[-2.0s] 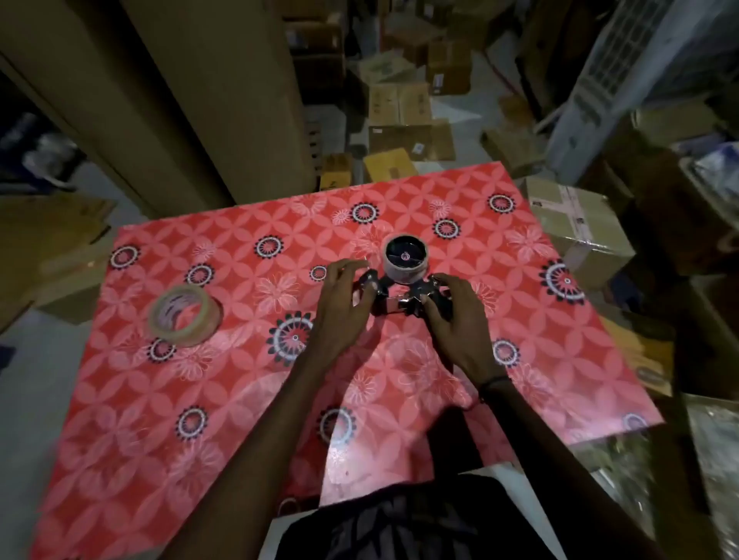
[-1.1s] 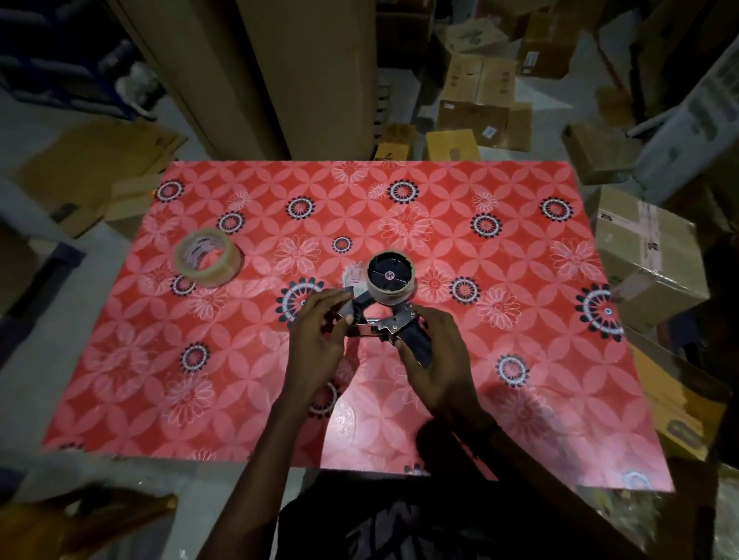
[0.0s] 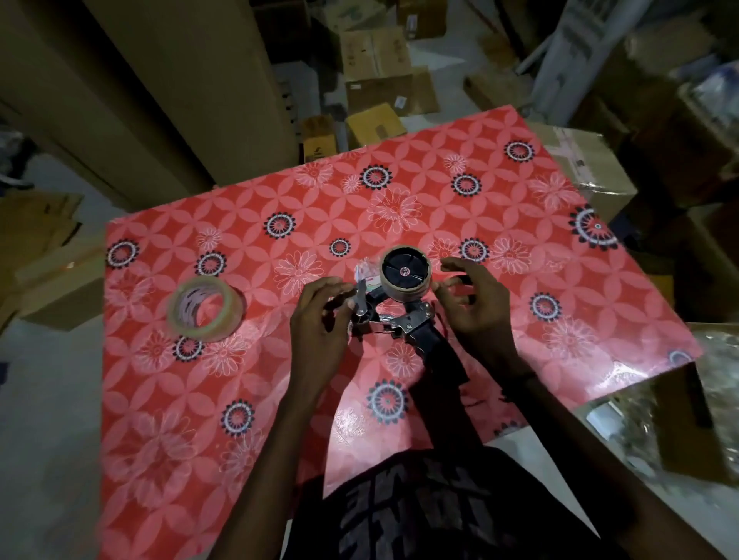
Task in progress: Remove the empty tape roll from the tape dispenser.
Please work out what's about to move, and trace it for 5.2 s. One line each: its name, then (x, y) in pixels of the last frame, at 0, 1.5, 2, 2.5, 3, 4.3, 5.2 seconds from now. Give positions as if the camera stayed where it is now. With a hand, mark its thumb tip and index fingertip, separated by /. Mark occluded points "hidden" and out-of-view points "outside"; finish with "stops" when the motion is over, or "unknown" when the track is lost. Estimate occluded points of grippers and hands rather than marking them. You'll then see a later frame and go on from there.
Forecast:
left hand: (346, 301)/(349, 291) (382, 258)/(377, 250) (386, 261)/(377, 257) (384, 261)/(376, 272) (393, 251)/(386, 250) (378, 266)/(370, 286) (384, 264)/(378, 262)
right hand: (440, 285)/(445, 264) (414, 248)/(411, 240) (409, 245)/(407, 242) (418, 249)/(411, 247) (416, 255)/(416, 256) (409, 254)/(409, 238) (399, 262)/(403, 253)

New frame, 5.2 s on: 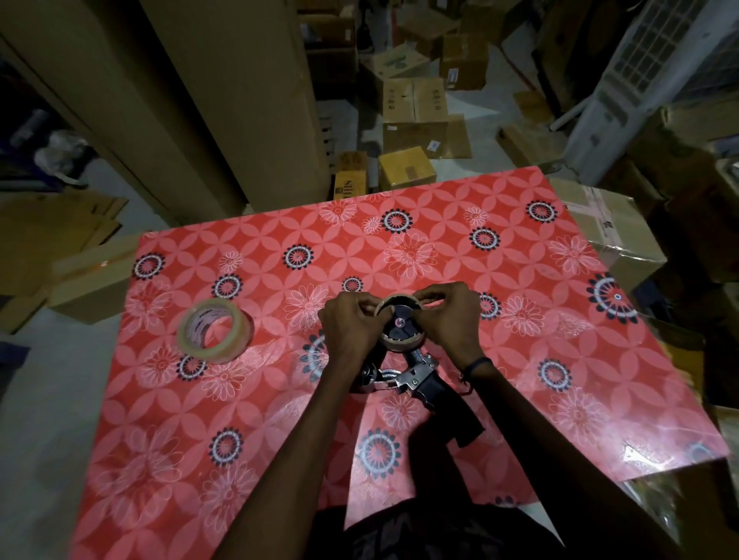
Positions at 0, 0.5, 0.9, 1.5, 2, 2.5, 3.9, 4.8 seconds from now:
empty cardboard tape core: (400, 322) (397, 321) (399, 321) (389, 322) stops
left hand: (391, 308)/(385, 305) (411, 335)/(383, 300) (421, 339)/(387, 300) (416, 329)/(369, 313) (414, 328)/(369, 314) (412, 330)/(368, 317) (408, 339)/(368, 302) (410, 334)/(368, 314)
right hand: (406, 308)/(412, 299) (420, 359)/(429, 340) (409, 385)/(430, 348) (410, 382)/(424, 344) stops

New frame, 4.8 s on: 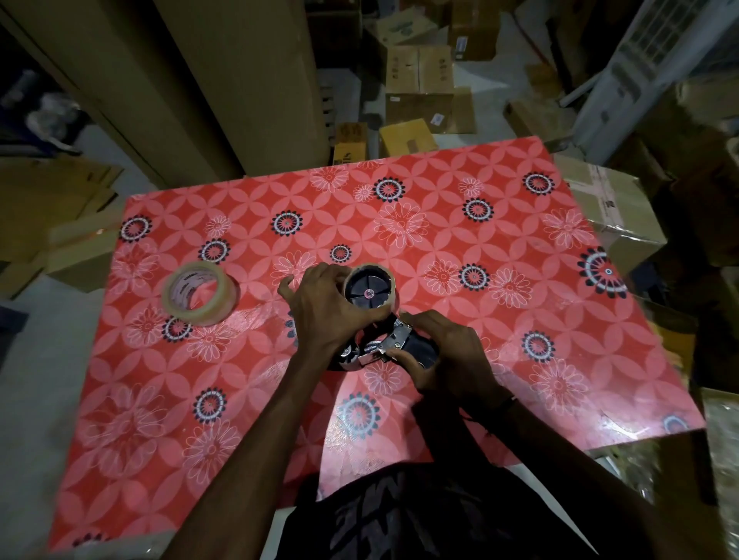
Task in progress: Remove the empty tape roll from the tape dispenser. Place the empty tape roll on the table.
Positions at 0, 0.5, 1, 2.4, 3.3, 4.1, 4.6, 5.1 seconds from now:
empty cardboard tape core: (369, 291) (370, 291) (370, 293) (352, 234) (388, 269) (428, 260) (397, 255) (294, 258)
left hand: (394, 302)/(354, 282) (396, 303)/(350, 279) (385, 316)/(367, 268) (372, 250)/(330, 223) (404, 284)/(356, 244) (416, 274)/(390, 246) (370, 288)/(368, 257) (269, 269)/(263, 240)
right hand: (391, 350)/(407, 313) (391, 350)/(405, 314) (391, 350)/(404, 315) (391, 351)/(402, 317) (421, 262)/(416, 240) (454, 261)/(444, 241) (407, 281)/(425, 247) (326, 266)/(323, 236)

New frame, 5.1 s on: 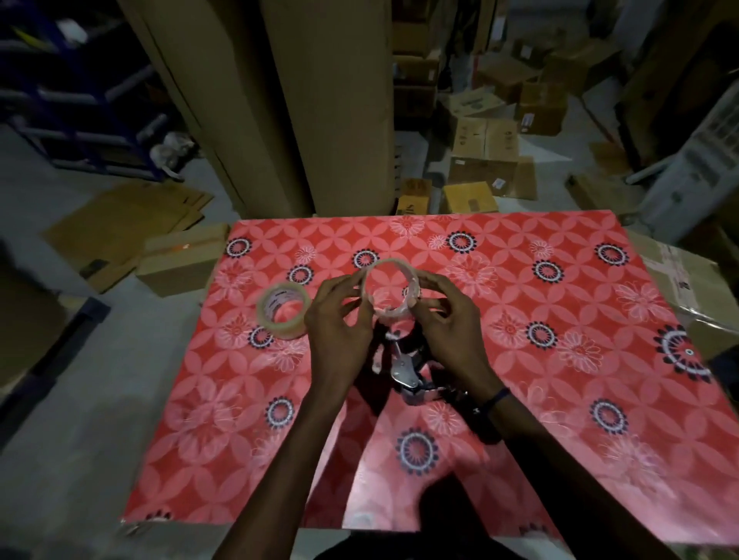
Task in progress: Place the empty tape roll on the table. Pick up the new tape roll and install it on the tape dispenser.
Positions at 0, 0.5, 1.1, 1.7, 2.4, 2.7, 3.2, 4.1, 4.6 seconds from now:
empty cardboard tape core: (389, 289) (311, 236) (300, 260) stops
full roll of clear packing tape: (284, 309) (284, 309) (284, 309) (285, 305) (339, 314) (382, 320) (395, 312) (390, 324) (413, 333)
left hand: (366, 295)/(365, 270) (280, 246)/(284, 230) (276, 266)/(280, 253) (299, 327)/(296, 322) (316, 317)/(318, 307) (353, 326)/(352, 323) (359, 320)/(363, 312) (358, 344)/(356, 326) (393, 346)/(387, 330)
right hand: (413, 300)/(413, 274) (331, 242)/(332, 225) (320, 265)/(320, 259) (348, 308)/(352, 289) (356, 330)/(375, 292) (363, 340)/(389, 291) (378, 338)/(405, 281) (371, 359)/(407, 297) (404, 369)/(437, 302)

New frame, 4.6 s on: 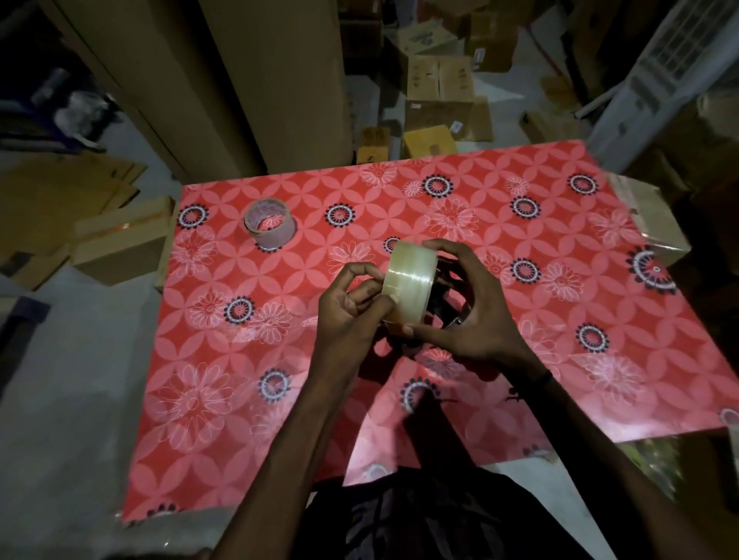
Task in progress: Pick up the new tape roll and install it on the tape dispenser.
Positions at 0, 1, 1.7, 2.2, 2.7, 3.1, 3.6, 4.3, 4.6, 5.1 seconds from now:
full roll of clear packing tape: (409, 284) (447, 267) (447, 271) (447, 271) (439, 271) (441, 265) (431, 257) (436, 249) (437, 251) (433, 259)
left hand: (394, 300)/(386, 283) (438, 277)/(435, 273) (444, 270)/(446, 255) (423, 264)/(428, 260) (396, 269)/(406, 264) (415, 271)/(416, 259) (402, 260)/(399, 257) (392, 259)/(399, 240) (413, 258)/(407, 248) (392, 262)/(392, 264)
right hand: (407, 321)/(432, 247) (463, 302)/(471, 231) (456, 300)/(466, 234) (453, 294)/(461, 227) (441, 290)/(451, 225) (430, 280)/(452, 224) (447, 247)/(453, 224) (452, 256)/(474, 213) (449, 276)/(472, 206) (441, 293)/(452, 221)

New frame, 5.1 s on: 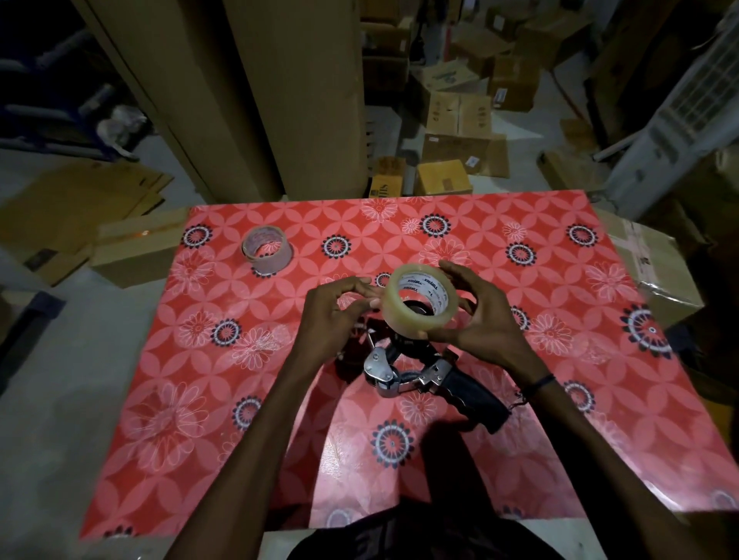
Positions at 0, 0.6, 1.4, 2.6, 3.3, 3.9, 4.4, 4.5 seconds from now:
black handheld tape dispenser: (430, 369) (430, 369) (430, 369) (430, 369) (426, 368) (421, 341) (421, 323) (420, 324)
full roll of clear packing tape: (419, 300) (415, 313) (413, 315) (413, 321) (414, 323) (415, 299) (417, 283) (417, 283)
left hand: (373, 302)/(374, 304) (368, 312)/(369, 308) (399, 335)/(396, 286) (406, 345)/(397, 299) (384, 337)/(372, 307) (377, 324)/(373, 314) (381, 326)/(393, 313) (378, 339)/(395, 322)
right hand: (420, 338)/(438, 266) (401, 347)/(432, 281) (408, 338)/(431, 282) (408, 349)/(429, 295) (423, 355)/(448, 307) (433, 356)/(446, 329) (429, 331)/(444, 306) (429, 331)/(443, 307)

